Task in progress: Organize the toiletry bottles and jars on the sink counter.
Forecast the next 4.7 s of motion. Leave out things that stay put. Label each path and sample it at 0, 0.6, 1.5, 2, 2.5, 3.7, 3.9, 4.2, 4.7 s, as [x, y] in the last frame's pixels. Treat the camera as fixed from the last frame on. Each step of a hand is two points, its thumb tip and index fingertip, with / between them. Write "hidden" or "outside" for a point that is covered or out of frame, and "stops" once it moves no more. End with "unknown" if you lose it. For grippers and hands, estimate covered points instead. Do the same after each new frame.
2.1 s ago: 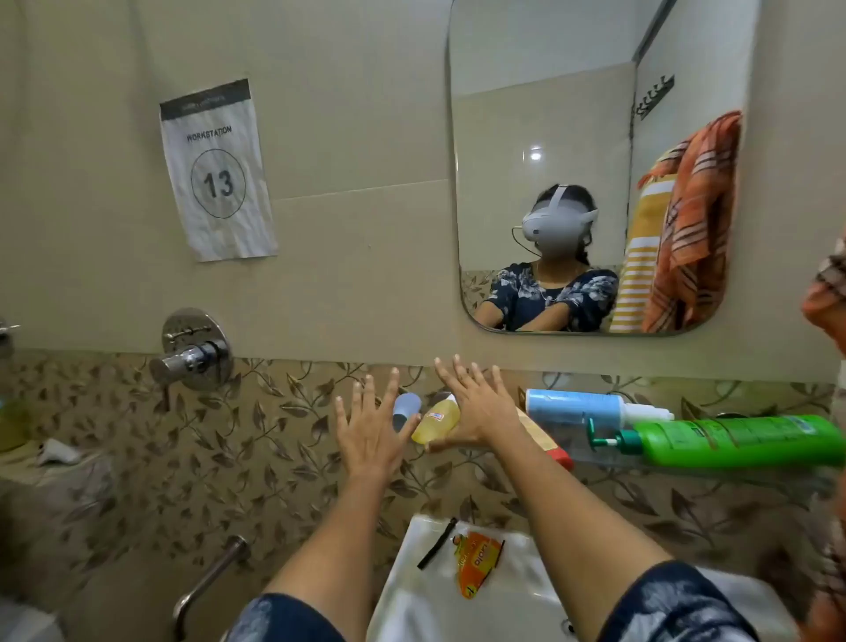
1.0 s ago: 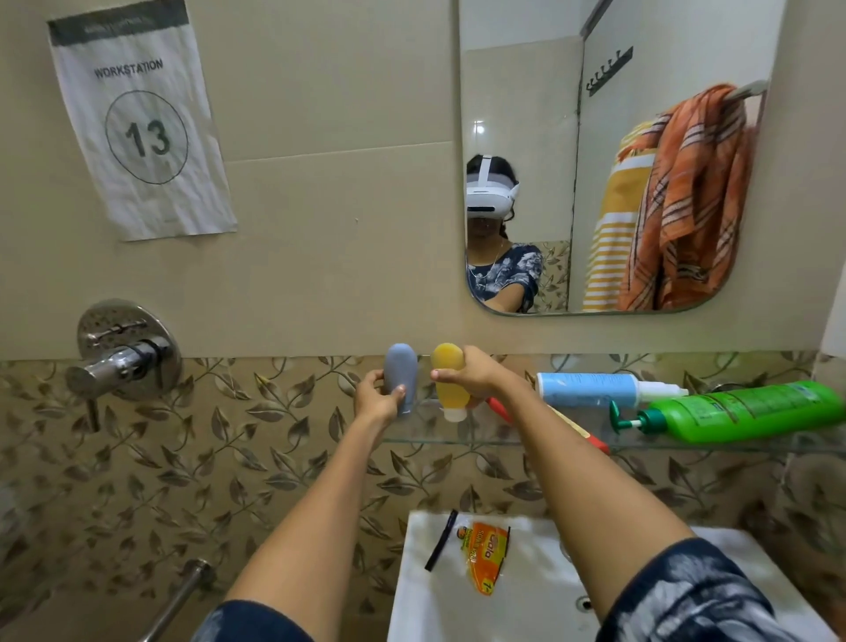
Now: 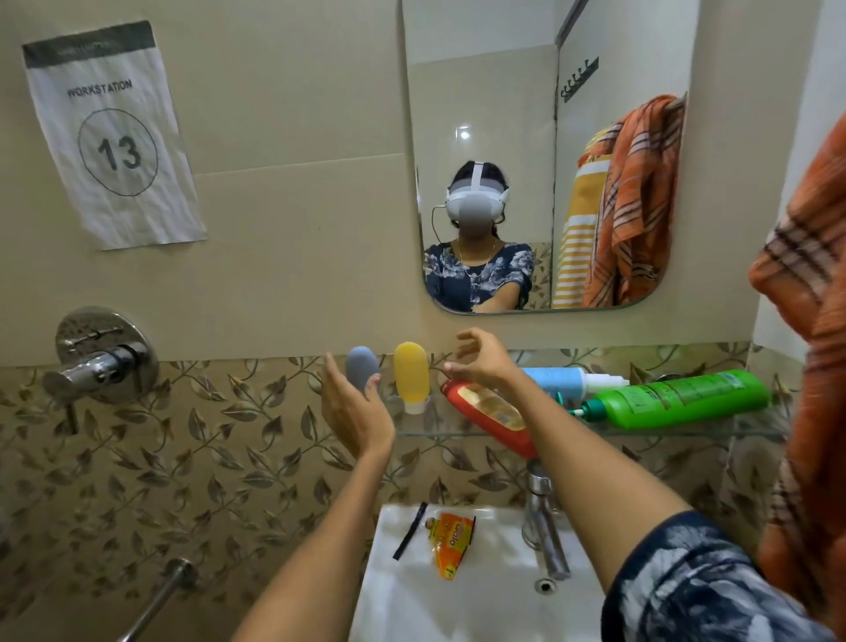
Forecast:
red shampoo bottle: [492, 416] [495, 417] [448, 342] [465, 353] stops
light blue pump bottle: [563, 384] [541, 380] [549, 348] [528, 353] stops
large green pump bottle: [677, 400] [677, 400] [677, 400] [677, 400] [677, 400] [663, 401] [668, 386] [636, 328] [620, 332]
left hand: [373, 372]/[322, 355] [500, 452]/[510, 396] [440, 326]/[434, 315] [459, 329]/[459, 315] [455, 338]/[455, 322] [610, 414]/[596, 392] [609, 383]/[597, 367] [619, 330]/[633, 292] [622, 389]/[622, 316]
right hand: [444, 369]/[460, 338] [525, 398]/[529, 360] [540, 372]/[517, 352] [517, 381]/[503, 361] [510, 384]/[495, 369] [640, 422]/[644, 376] [637, 393]/[649, 368] [657, 333]/[645, 344] [644, 305]/[618, 303]

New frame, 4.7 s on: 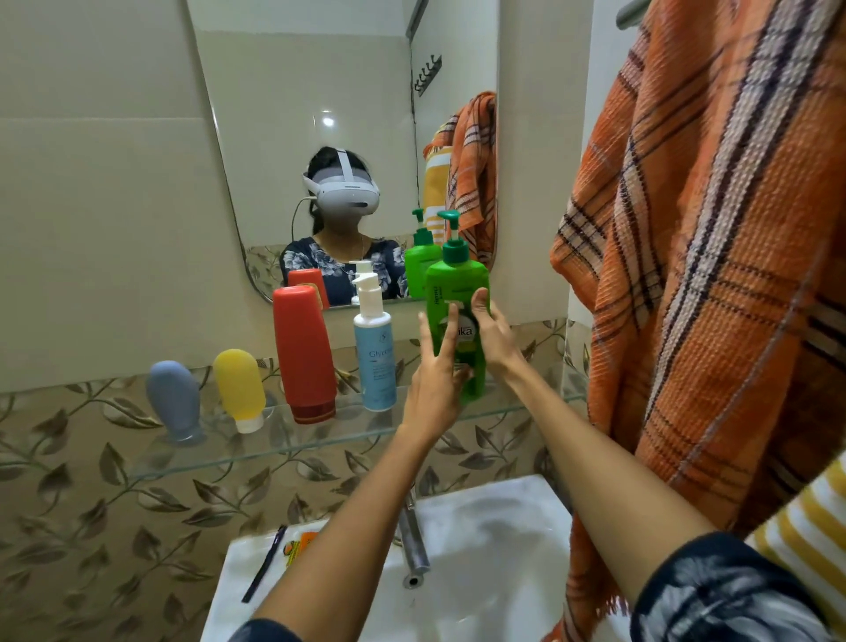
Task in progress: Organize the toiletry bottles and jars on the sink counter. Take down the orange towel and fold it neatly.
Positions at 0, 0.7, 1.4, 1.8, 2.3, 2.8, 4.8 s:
orange plaid towel: [707, 285] [707, 285] [707, 285] [707, 285] [668, 276] [802, 315] hidden
left hand: [462, 374]/[454, 302] [465, 350]/[454, 297] [467, 361]/[432, 293] [501, 351]/[468, 271] [507, 352]/[492, 286] [566, 369]/[575, 325] unknown
right hand: [475, 290]/[455, 289] [468, 286]/[452, 304] [511, 304]/[525, 299] [572, 272]/[561, 287] [497, 310]/[491, 349] [533, 420]/[556, 469] unknown

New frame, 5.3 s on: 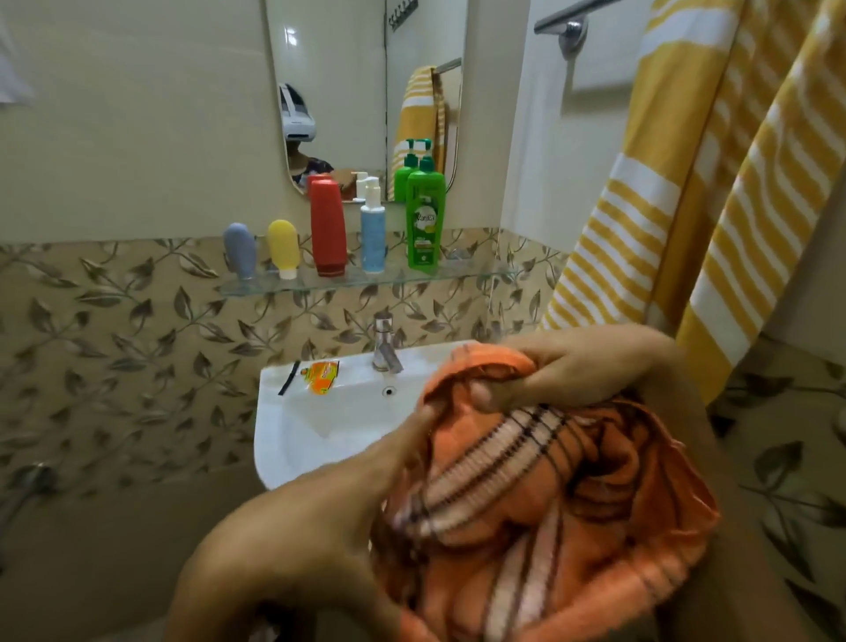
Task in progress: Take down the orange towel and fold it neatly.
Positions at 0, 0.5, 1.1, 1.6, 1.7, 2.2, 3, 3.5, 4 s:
orange plaid towel: [542, 496] [460, 613] outside outside outside outside outside outside outside
left hand: [443, 613]/[465, 389] [462, 554]/[440, 526] outside [454, 598]/[444, 621] [442, 637]/outside [469, 620]/outside [332, 592]/[313, 637] [421, 588]/[414, 612] [305, 547]/[300, 579]
right hand: [465, 396]/[462, 423] [498, 507]/[507, 518] [553, 461]/[545, 490] [465, 554]/[482, 609] [500, 522]/[496, 577] [464, 562]/[483, 599] [499, 503]/[513, 538] [411, 578]/[425, 620] [466, 591]/outside

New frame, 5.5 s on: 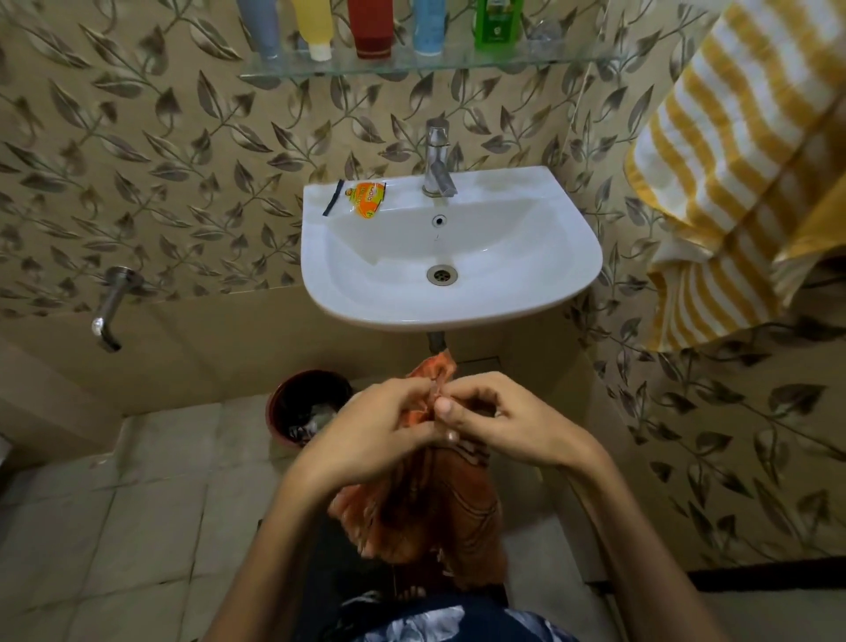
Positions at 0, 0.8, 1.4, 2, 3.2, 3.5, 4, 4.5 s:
orange plaid towel: [430, 490] [430, 483] [420, 461] [446, 486] [475, 451] [498, 496] [510, 504] [486, 476]
left hand: [461, 427]/[455, 423] [471, 414]/[471, 346] [380, 324]/[383, 345] [451, 376]/[431, 394] [470, 372]/[477, 322] [493, 386]/[488, 401] [521, 435]/[527, 414] [454, 396]/[440, 411]
right hand: [426, 396]/[445, 434] [447, 379]/[453, 416] [464, 407]/[476, 440] [463, 392]/[476, 421] [512, 397]/[519, 412] [516, 405]/[511, 419] [499, 413]/[505, 423] [526, 422]/[537, 434]

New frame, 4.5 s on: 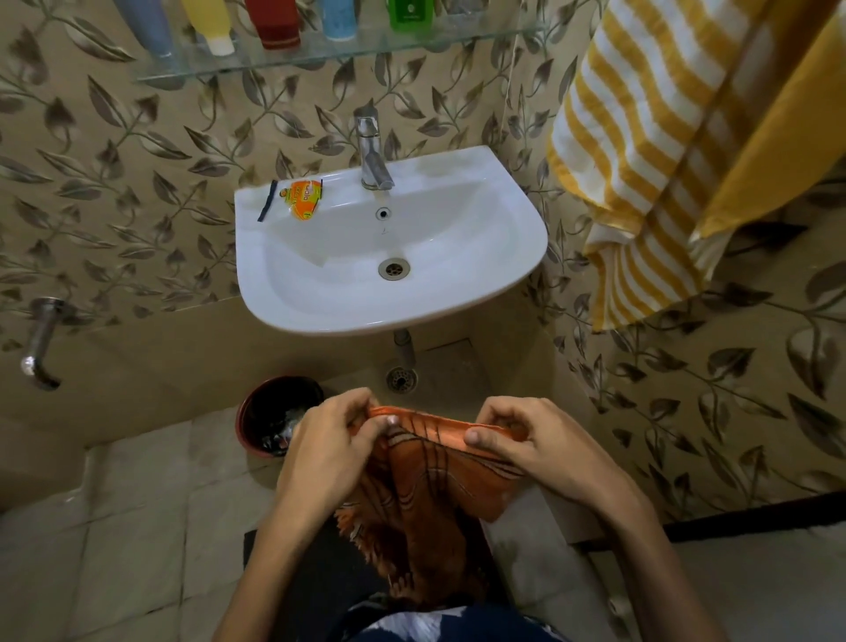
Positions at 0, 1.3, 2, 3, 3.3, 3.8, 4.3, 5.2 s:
orange plaid towel: [430, 490] [462, 532] [436, 542] [450, 510] [462, 497] [460, 481] [463, 482] [461, 533]
left hand: [394, 409]/[380, 428] [439, 461]/[437, 462] [403, 451]/[414, 447] [443, 433]/[442, 432] [442, 441]/[442, 428] [434, 444]/[444, 438] [425, 429]/[424, 433] [442, 453]/[436, 460]
right hand: [463, 431]/[478, 438] [470, 446]/[465, 447] [436, 502]/[419, 464] [460, 388]/[450, 391] [486, 361]/[478, 365] [495, 351]/[490, 349] [509, 340]/[506, 342] [449, 451]/[468, 448]

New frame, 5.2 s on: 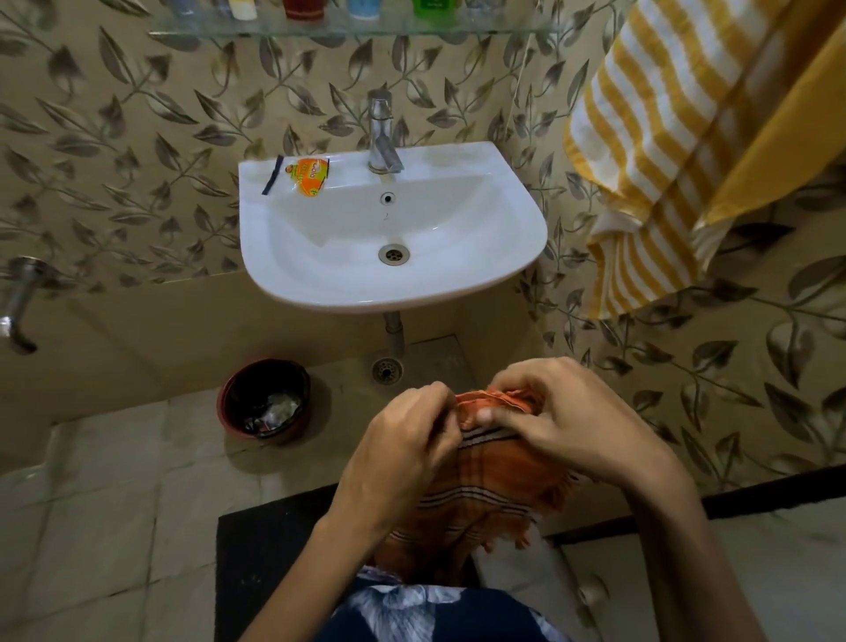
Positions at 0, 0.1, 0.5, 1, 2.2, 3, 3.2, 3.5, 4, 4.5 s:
orange plaid towel: [476, 483] [479, 484] [501, 473] [527, 468] [529, 434] [471, 456] [476, 441] [492, 419] [481, 457] [490, 448]
left hand: [459, 411]/[451, 419] [468, 417]/[459, 420] [456, 409]/[449, 405] [447, 414]/[455, 405] [446, 418]/[445, 409] [451, 405]/[454, 406] [430, 398]/[428, 396] [430, 378]/[426, 384] [457, 382]/[469, 384] [483, 392]/[483, 371]
right hand: [471, 404]/[485, 406] [473, 401]/[486, 406] [527, 394]/[531, 404] [594, 364]/[593, 364] [603, 335]/[599, 323] [463, 390]/[484, 381] [484, 366]/[504, 365] [546, 326]/[550, 333] [454, 425]/[442, 348] [495, 372]/[509, 382]

